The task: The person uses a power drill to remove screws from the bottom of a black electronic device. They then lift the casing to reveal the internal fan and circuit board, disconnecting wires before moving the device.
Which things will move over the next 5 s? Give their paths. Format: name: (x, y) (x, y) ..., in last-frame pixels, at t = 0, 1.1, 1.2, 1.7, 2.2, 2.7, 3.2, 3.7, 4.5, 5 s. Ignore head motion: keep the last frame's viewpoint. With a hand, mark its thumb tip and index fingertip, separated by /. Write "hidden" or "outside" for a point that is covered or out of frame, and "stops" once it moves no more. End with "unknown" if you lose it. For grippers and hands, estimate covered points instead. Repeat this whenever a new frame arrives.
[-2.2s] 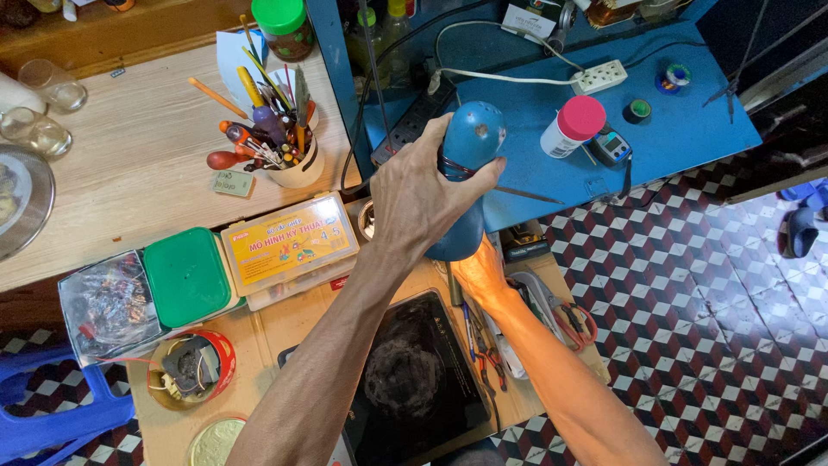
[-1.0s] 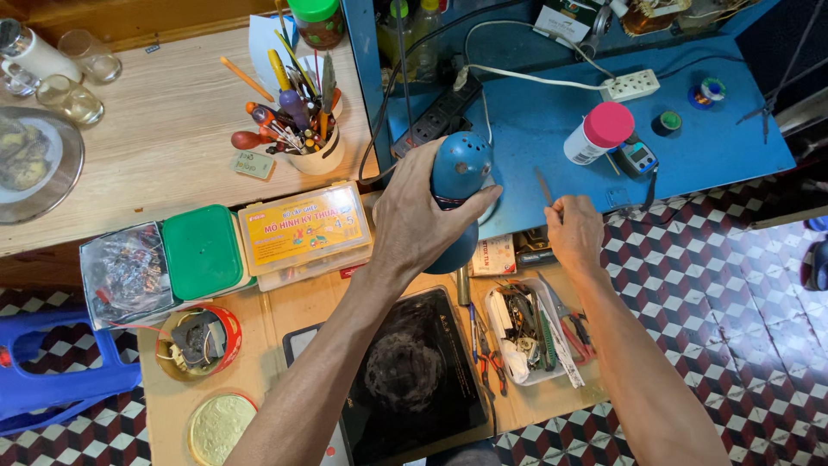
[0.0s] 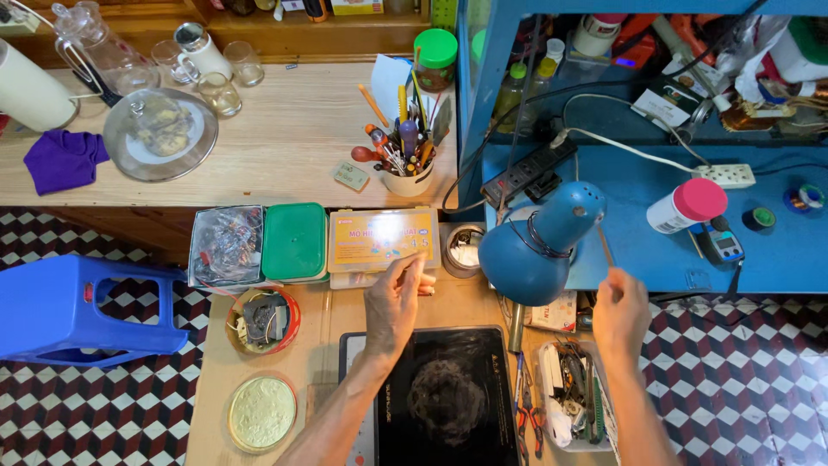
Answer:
long thin metal file: (605, 249) (610, 266) stops
purple-handled screwdriver: (409, 135) (385, 279) (381, 303) (563, 431) (575, 421) stops
black induction cooker: (432, 399) (432, 399) (432, 399) (432, 399) (432, 399) (428, 402) outside outside (436, 448) (433, 370)
right hand: (600, 286)/(607, 275) (467, 391)/(446, 410) (458, 387)/(422, 399) (543, 425)/(545, 428) (521, 404)/(526, 404) (518, 386)/(524, 399) outside outside (555, 405)/(531, 414) (541, 365)/(521, 377)

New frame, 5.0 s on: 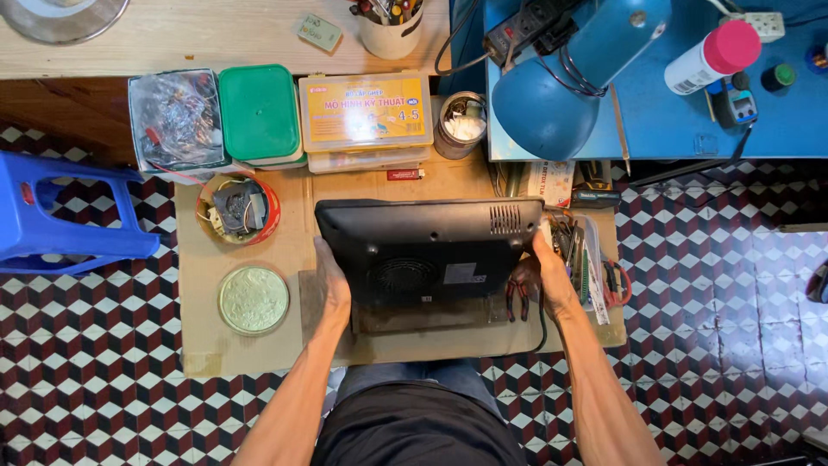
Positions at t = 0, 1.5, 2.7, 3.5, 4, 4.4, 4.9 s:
black induction cooker: (430, 249) (415, 290) stops
yellow and black cordless drill: (595, 188) (595, 188) (595, 188) (631, 193) (710, 279) (807, 370) (624, 432)
left hand: (317, 247)/(325, 236) (399, 315)/(381, 302) (487, 331)/(478, 314) (476, 378)/(438, 358) (490, 377)/(470, 337) (471, 377)/(451, 338) (433, 355)/(400, 313)
right hand: (538, 238)/(514, 253) (529, 332)/(529, 317) (622, 211)/(626, 204) (619, 199)/(618, 199) (699, 294)/(695, 297) (779, 351)/(752, 336) (593, 431)/(592, 423)

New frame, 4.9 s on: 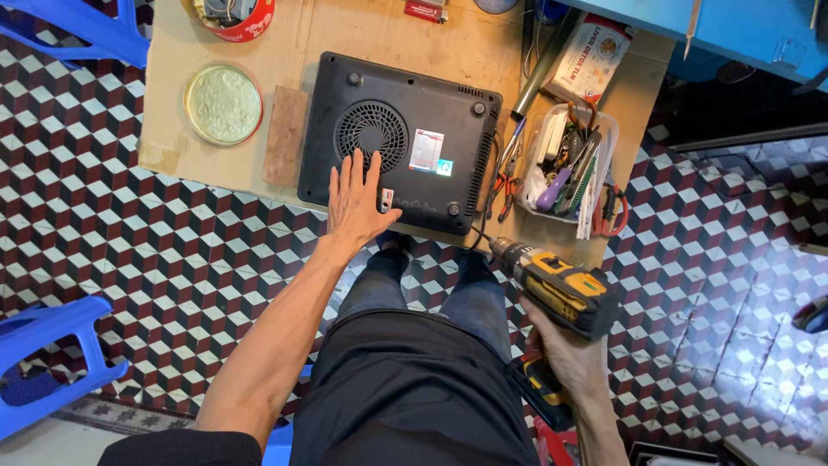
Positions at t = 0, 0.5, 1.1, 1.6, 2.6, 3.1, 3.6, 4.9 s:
yellow and black cordless drill: (559, 304) (513, 275) (503, 253) (477, 251) (489, 253) stops
right hand: (528, 305)/(530, 302) (485, 281)/(495, 275) (482, 268)/(495, 265) (467, 266)/(485, 239) (461, 266)/(475, 255) (464, 270)/(480, 266) (465, 261)/(482, 253) (462, 266)/(474, 267)

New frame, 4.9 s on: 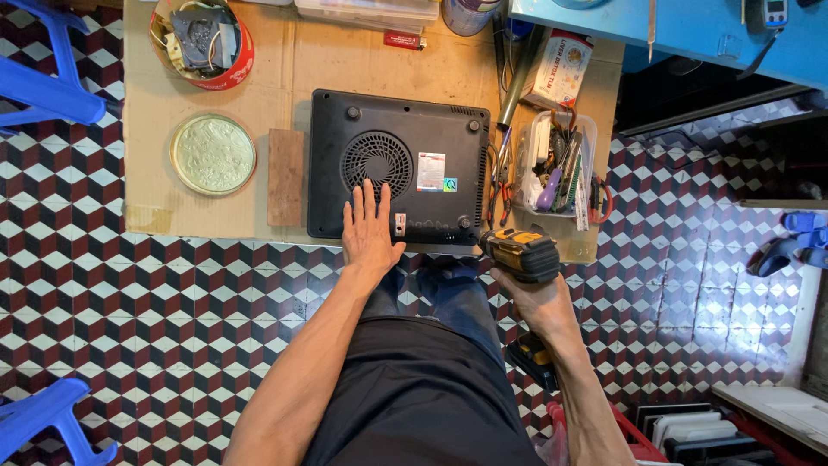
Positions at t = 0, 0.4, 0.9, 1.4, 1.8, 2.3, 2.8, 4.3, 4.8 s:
yellow and black cordless drill: (524, 261) (530, 266) (591, 304) (582, 248) (557, 201) (550, 137) (543, 111) (527, 105) (535, 107)
left hand: (403, 245)/(384, 183) (402, 245)/(383, 182) (458, 251)/(461, 212) (394, 174)/(393, 161) (255, 169)/(221, 155) (378, 184)/(313, 133) stops
right hand: (493, 275)/(501, 273) (497, 279)/(509, 266) (554, 304)/(549, 301) (539, 252)/(537, 247) (516, 203)/(525, 201) (514, 139)/(523, 141) (517, 116)/(527, 112) (512, 116)/(528, 97) (511, 116)/(526, 106)

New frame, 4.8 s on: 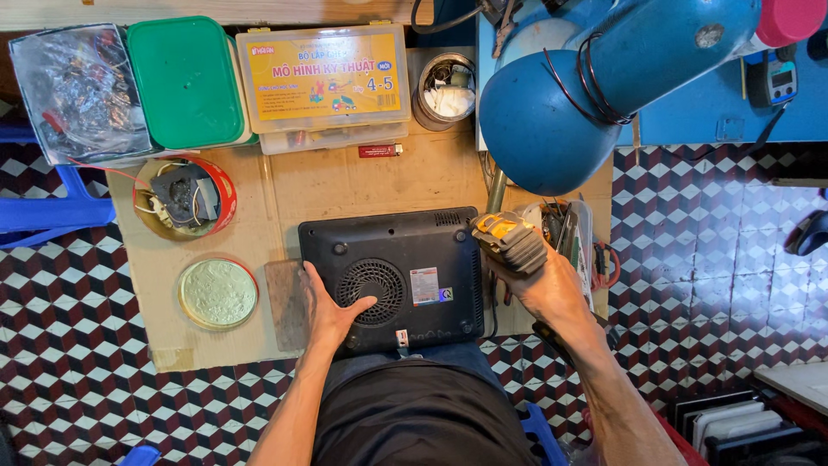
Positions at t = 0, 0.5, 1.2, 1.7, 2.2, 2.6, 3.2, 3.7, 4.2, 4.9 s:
yellow and black cordless drill: (511, 245) (514, 246) (547, 273) (523, 333) (453, 285) (436, 272) (425, 257) (433, 244) (418, 255) (411, 255)
right hand: (487, 263)/(504, 236) (488, 263)/(504, 242) (516, 298)/(527, 274) (485, 352)/(487, 339) (418, 304)/(435, 284) (405, 293)/(425, 281) (400, 278)/(422, 259) (406, 274)/(424, 252) (396, 281)/(411, 258) (390, 278)/(402, 252)

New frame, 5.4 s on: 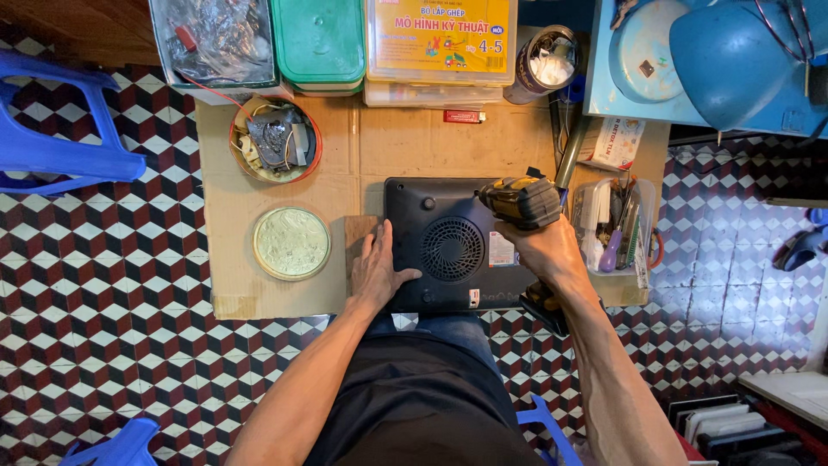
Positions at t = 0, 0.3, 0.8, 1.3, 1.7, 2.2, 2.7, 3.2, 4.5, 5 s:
yellow and black cordless drill: (521, 206) (524, 206) (526, 209) (560, 315) (500, 358) (533, 392) (516, 364) (510, 351) (506, 356) (508, 363)
left hand: (418, 278)/(384, 220) (418, 278)/(384, 220) (416, 278)/(381, 220) (441, 258)/(425, 211) (372, 264)/(375, 253) (311, 262)/(298, 243) (388, 308)/(391, 246) (393, 306)/(391, 247) (402, 306)/(405, 241) (415, 312)/(427, 262)
right hand: (499, 225)/(507, 211) (500, 227)/(510, 208) (501, 226)/(510, 226) (518, 321)/(524, 318) (462, 369)/(469, 370) (499, 390)/(508, 380) (486, 369)/(495, 364) (485, 360)/(500, 348) (481, 362)/(493, 354) (479, 367)/(491, 358)

